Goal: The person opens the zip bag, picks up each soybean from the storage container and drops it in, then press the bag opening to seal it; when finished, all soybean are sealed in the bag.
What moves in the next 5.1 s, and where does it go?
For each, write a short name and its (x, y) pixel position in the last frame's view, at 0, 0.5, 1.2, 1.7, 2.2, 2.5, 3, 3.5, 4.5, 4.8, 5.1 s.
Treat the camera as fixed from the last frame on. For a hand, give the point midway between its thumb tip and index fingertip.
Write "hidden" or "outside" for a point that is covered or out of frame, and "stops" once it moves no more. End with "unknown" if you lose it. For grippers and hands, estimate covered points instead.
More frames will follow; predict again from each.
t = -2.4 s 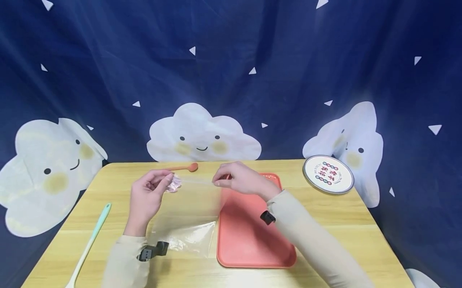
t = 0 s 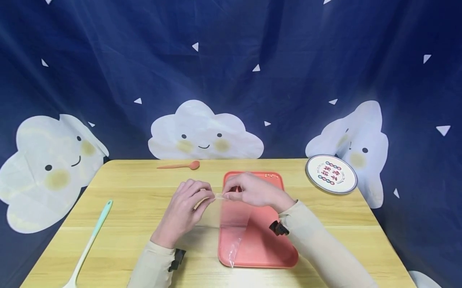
clear plastic zip bag: (209, 227) (215, 226) (213, 221) (210, 221) (208, 221) (206, 222) (200, 231) (199, 229) (210, 219) (209, 224) (204, 223)
left hand: (213, 199) (211, 201) (198, 198) (200, 202) (198, 207) (199, 203) (196, 200) (192, 200) (188, 202) (186, 202) (181, 197)
right hand: (222, 199) (222, 195) (219, 193) (218, 195) (217, 195) (213, 195) (216, 200) (217, 198) (222, 200) (220, 198) (210, 196)

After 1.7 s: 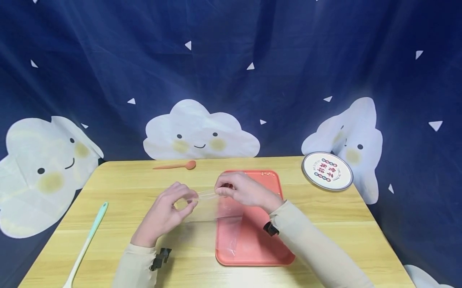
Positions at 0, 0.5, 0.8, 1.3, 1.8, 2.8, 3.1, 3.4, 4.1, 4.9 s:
clear plastic zip bag: (206, 222) (204, 222) (202, 223) (196, 232) (195, 230) (206, 219) (205, 224) (200, 224) (188, 219) (190, 218)
left hand: (195, 203) (194, 208) (194, 204) (192, 201) (188, 201) (183, 203) (181, 202) (176, 198) (160, 189) (167, 197)
right hand: (214, 195) (213, 195) (209, 195) (212, 201) (213, 198) (218, 200) (216, 198) (206, 196) (193, 192) (199, 202)

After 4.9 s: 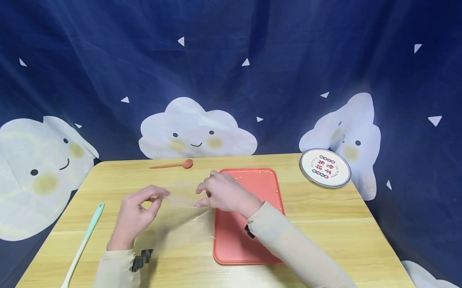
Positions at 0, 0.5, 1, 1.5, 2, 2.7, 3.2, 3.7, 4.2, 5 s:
small yellow soybean: hidden hidden hidden hidden hidden hidden hidden hidden (259, 192) (204, 184)
right hand: (195, 202) (202, 206) (199, 209) (233, 186) (272, 199) (276, 217) (277, 218) (275, 213) (258, 195) (203, 186)

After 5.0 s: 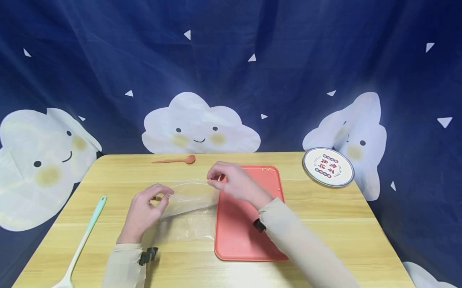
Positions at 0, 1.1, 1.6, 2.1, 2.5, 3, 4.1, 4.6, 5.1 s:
small yellow soybean: hidden (284, 214) (284, 214) (284, 214) hidden hidden hidden (266, 193) (234, 178)
right hand: (207, 182) (191, 188) (215, 177) (263, 189) (278, 208) (280, 216) (277, 210) (264, 195) (231, 179)

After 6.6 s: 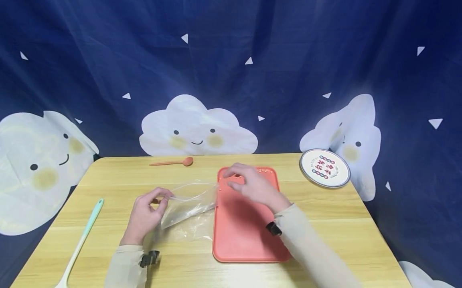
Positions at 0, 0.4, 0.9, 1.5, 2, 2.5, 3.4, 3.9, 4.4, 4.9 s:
small yellow soybean: hidden hidden hidden hidden hidden (262, 192) (209, 183) hidden hidden hidden
right hand: (224, 182) (259, 191) (276, 209) (277, 210) (273, 207) (260, 194) (207, 184) (196, 190) (229, 187) (264, 196)

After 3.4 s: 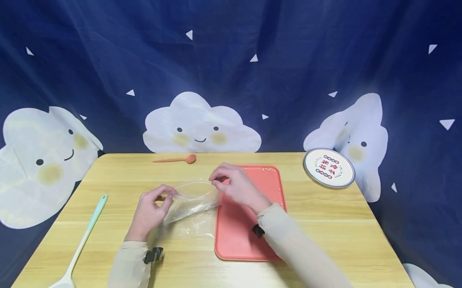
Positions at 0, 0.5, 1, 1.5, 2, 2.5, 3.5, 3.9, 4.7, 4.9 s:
small yellow soybean: hidden (283, 206) hidden hidden hidden hidden (266, 189) (250, 184) (204, 185) hidden
right hand: (210, 183) (199, 188) (232, 186) (266, 196) (277, 206) (280, 205) (265, 192) (248, 185) (202, 187) (198, 189)

